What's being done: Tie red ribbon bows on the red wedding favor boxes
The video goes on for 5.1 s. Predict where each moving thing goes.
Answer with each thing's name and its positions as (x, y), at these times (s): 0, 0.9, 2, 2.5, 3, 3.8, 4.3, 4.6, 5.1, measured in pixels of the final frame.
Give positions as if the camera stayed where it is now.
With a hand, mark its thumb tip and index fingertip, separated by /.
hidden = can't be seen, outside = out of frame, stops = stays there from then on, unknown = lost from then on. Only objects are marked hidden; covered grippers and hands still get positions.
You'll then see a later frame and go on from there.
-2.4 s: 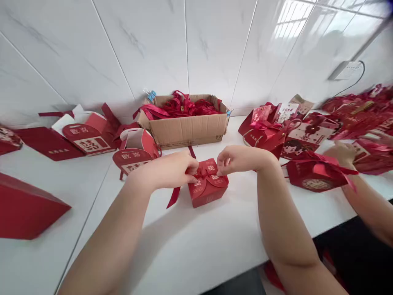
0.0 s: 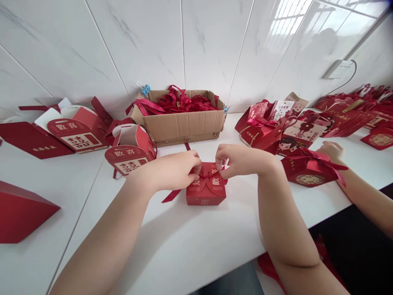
small red wedding favor box: (206, 184) (208, 185) (210, 186) (211, 186) (215, 186) stops
red satin ribbon: (206, 176) (217, 176) (209, 170) (209, 167) (214, 168) (227, 163) (223, 167) (217, 167) (220, 162)
right hand: (224, 176)/(222, 173) (228, 162)/(233, 191) (221, 170)/(212, 171) (218, 166)/(212, 162) (219, 162)/(215, 163) (237, 157)/(226, 163) (236, 140)/(221, 143) (234, 157)/(221, 148) (241, 158)/(236, 153)

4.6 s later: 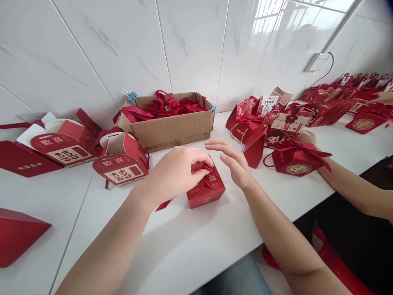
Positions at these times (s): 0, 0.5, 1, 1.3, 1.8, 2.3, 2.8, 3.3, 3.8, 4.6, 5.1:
red satin ribbon: (204, 167) (207, 162) (207, 168) (205, 169) (206, 163) (208, 161) (207, 166) (206, 168) (205, 168) (203, 167) (207, 173)
left hand: (208, 168)/(214, 172) (200, 167)/(207, 168) (206, 164)/(210, 168) (206, 163)/(208, 160) (205, 166)/(208, 156) (206, 165)/(213, 156) (205, 162)/(206, 162) (208, 161)/(205, 165) (207, 160)/(202, 163) (203, 162)/(202, 155) (196, 178)/(194, 179)
right hand: (219, 156)/(207, 149) (227, 156)/(221, 152) (210, 174)/(210, 165) (209, 171)/(206, 168) (214, 157)/(212, 158) (213, 160)/(212, 153) (232, 199)/(240, 192) (202, 174)/(205, 167) (205, 172)/(202, 172) (203, 171)/(208, 173) (206, 172)/(210, 175)

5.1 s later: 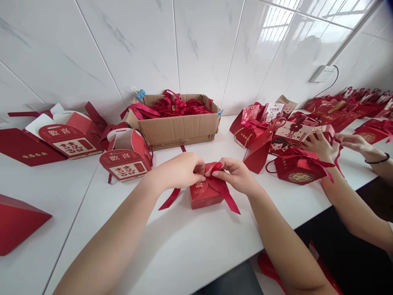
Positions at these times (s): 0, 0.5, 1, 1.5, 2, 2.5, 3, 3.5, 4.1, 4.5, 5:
small red wedding favor box: (206, 187) (206, 187) (207, 188) (211, 191) (210, 192) (209, 194) (209, 195) (207, 196) (212, 186) stops
red satin ribbon: (212, 174) (213, 177) (214, 178) (213, 177) (205, 175) (208, 174) (209, 173) (209, 173) (214, 165) stops
left hand: (202, 178)/(199, 180) (198, 180)/(197, 180) (199, 180)/(197, 181) (206, 179)/(202, 184) (192, 179)/(189, 182) (209, 157)/(219, 158) (212, 157)/(221, 149) (216, 157)/(224, 141) (214, 166)/(205, 171) (214, 173)/(213, 167) (217, 176)/(218, 164)
right hand: (212, 173)/(215, 177) (215, 173)/(217, 178) (215, 174)/(216, 179) (219, 175)/(215, 179) (213, 176)/(208, 177) (214, 180)/(209, 187) (214, 179)/(220, 191) (213, 182)/(217, 193) (214, 168)/(214, 178) (214, 169)/(224, 164) (215, 169)/(220, 172)

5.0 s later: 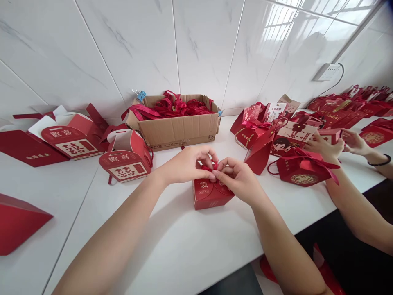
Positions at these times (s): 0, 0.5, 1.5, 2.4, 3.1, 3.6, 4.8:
red satin ribbon: (212, 169) (211, 167) (214, 167) (218, 168) (219, 171) (218, 173) (210, 179)
left hand: (216, 178)/(217, 166) (212, 170)/(214, 165) (211, 166)/(220, 166) (208, 168)/(209, 176) (207, 168)/(207, 175) (207, 169)/(207, 175) (204, 175)/(205, 181)
right hand: (214, 171)/(219, 174) (216, 170)/(210, 168) unknown

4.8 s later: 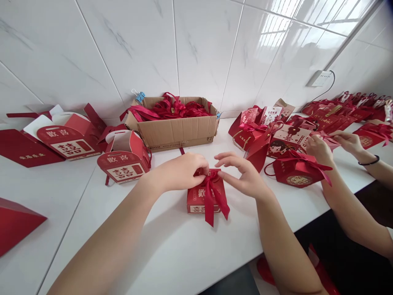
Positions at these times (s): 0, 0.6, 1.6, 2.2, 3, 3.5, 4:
left hand: (203, 176)/(204, 182) (197, 181)/(200, 181) (198, 173)/(198, 181) (198, 174)/(199, 180) (197, 179)/(197, 182) stops
right hand: (220, 172)/(216, 168) (213, 180)/(208, 182) (217, 176)/(201, 181) (212, 187)/(218, 189) (221, 185)/(229, 187) (210, 184)/(200, 181) (214, 186)/(200, 185)

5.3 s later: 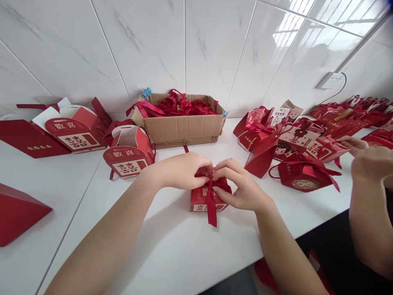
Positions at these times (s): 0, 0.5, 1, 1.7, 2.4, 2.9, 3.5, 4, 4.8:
red satin ribbon: (211, 183) (211, 181) (211, 180) (211, 181) (214, 180) (214, 178) (216, 174) stops
left hand: (208, 181)/(208, 182) (206, 177)/(206, 181) (207, 176)/(205, 181) (207, 180)/(206, 184) (205, 179)/(209, 183) (205, 178)/(212, 182) (205, 173)/(208, 176) (204, 173)/(201, 178) (207, 171)/(211, 177)
right hand: (217, 187)/(214, 184) (223, 186)/(227, 187) (228, 189)/(235, 192) (222, 175)/(229, 181) (229, 169)/(235, 176) (231, 169)/(237, 176) (229, 162)/(235, 171) (217, 185)/(225, 191) (224, 165)/(233, 176)

